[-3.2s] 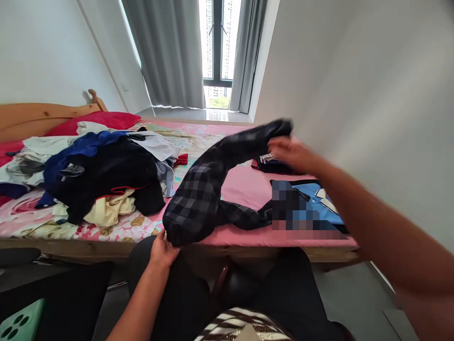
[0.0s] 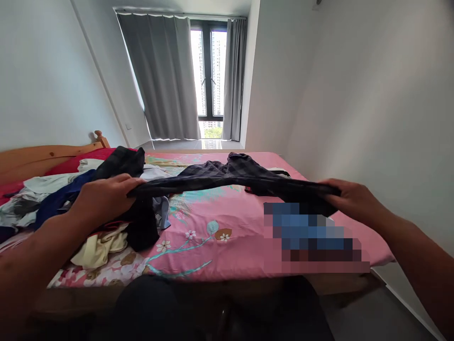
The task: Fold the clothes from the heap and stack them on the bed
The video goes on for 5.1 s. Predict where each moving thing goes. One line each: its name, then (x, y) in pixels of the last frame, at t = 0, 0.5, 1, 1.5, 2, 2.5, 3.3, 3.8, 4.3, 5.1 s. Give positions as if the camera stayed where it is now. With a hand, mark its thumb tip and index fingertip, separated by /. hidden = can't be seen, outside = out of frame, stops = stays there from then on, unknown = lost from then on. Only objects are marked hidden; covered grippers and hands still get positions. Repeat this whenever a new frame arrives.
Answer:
dark plaid trousers: (227, 175) (228, 295) (221, 215) (221, 219) (221, 226) (219, 226) stops
left hand: (131, 190)/(138, 178) (144, 202)/(148, 194) (205, 235)/(203, 226) (211, 251)/(212, 242) (196, 270)/(201, 256) (194, 267)/(205, 253) (188, 283)/(203, 264) (210, 252)/(217, 244) (209, 269)/(208, 251) (220, 276)/(223, 256)
right hand: (327, 192)/(319, 184) (317, 183)/(306, 184) (256, 221)/(255, 220) (242, 247)/(240, 237) (251, 261)/(245, 249) (249, 261)/(240, 252) (251, 276)/(242, 258) (250, 274)/(242, 257) stops

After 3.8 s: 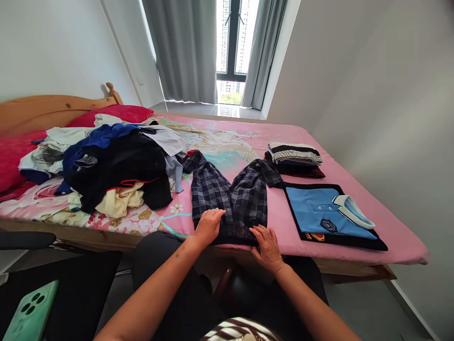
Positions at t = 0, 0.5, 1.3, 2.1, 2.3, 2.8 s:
left hand: (220, 221)/(227, 214) (217, 235)/(217, 219) (227, 243)/(232, 226) (206, 245)/(222, 230) (218, 247)/(230, 229) (225, 226)/(227, 214)
right hand: (257, 246)/(251, 229) (256, 245)/(251, 229) (256, 244)/(251, 229) (259, 244)/(250, 230) (252, 244)/(244, 228) (240, 227)/(237, 213)

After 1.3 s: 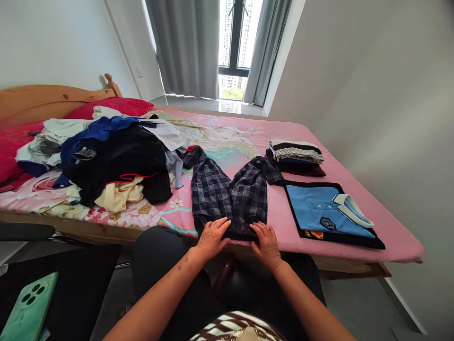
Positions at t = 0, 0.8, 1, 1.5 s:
left hand: (227, 239)/(232, 223) (206, 241)/(222, 226) (218, 243)/(230, 225) (225, 222)/(227, 210)
right hand: (255, 240)/(251, 226) (259, 241)/(250, 227) (252, 241)/(244, 225) (240, 223)/(237, 209)

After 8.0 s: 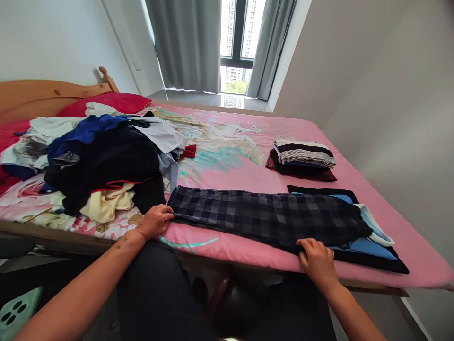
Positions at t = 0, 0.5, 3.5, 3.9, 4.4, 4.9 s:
dark plaid trousers: (266, 215) (264, 215) (257, 192) (257, 200) (256, 204) (252, 202)
left hand: (168, 219)/(174, 219) (185, 190)/(191, 186) unknown
right hand: (307, 249)/(300, 243) (289, 200)/(285, 199) (347, 213)/(335, 207) (284, 200)/(280, 197) (258, 198)/(264, 189) (252, 196)/(257, 188)

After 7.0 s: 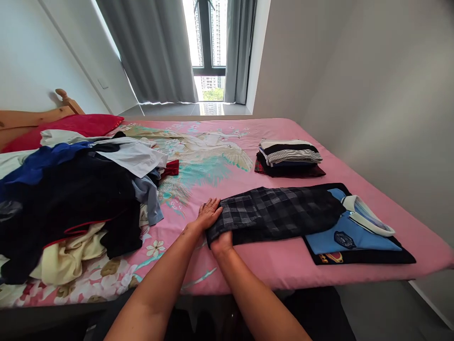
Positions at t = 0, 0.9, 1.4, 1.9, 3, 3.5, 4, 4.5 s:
dark plaid trousers: (273, 212) (274, 212) (263, 213) (261, 211) (242, 226) (200, 242) (209, 234) (206, 234)
left hand: (221, 208)/(220, 200) (229, 229)/(221, 210) (211, 217)/(213, 219) (204, 213)/(205, 213) (249, 234)/(243, 219) (218, 311)/(227, 300) (200, 244)/(198, 226) (181, 231)/(181, 230)

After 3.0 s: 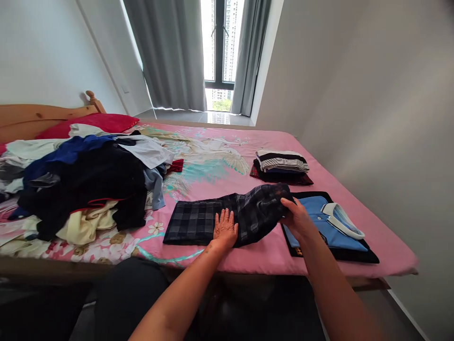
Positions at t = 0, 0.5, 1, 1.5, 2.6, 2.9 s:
dark plaid trousers: (231, 216) (192, 223) (201, 222) (199, 221) (221, 219) (220, 218)
left hand: (236, 224)/(233, 212) (201, 275)/(210, 268) (194, 228)/(194, 214) (180, 214)/(179, 215) (216, 228)/(213, 212) (196, 207)/(193, 205)
right hand: (283, 200)/(281, 196) (199, 216)/(199, 215) (209, 230)/(211, 216) (222, 207)/(223, 207) (228, 220)/(230, 208) (234, 221)/(236, 209)

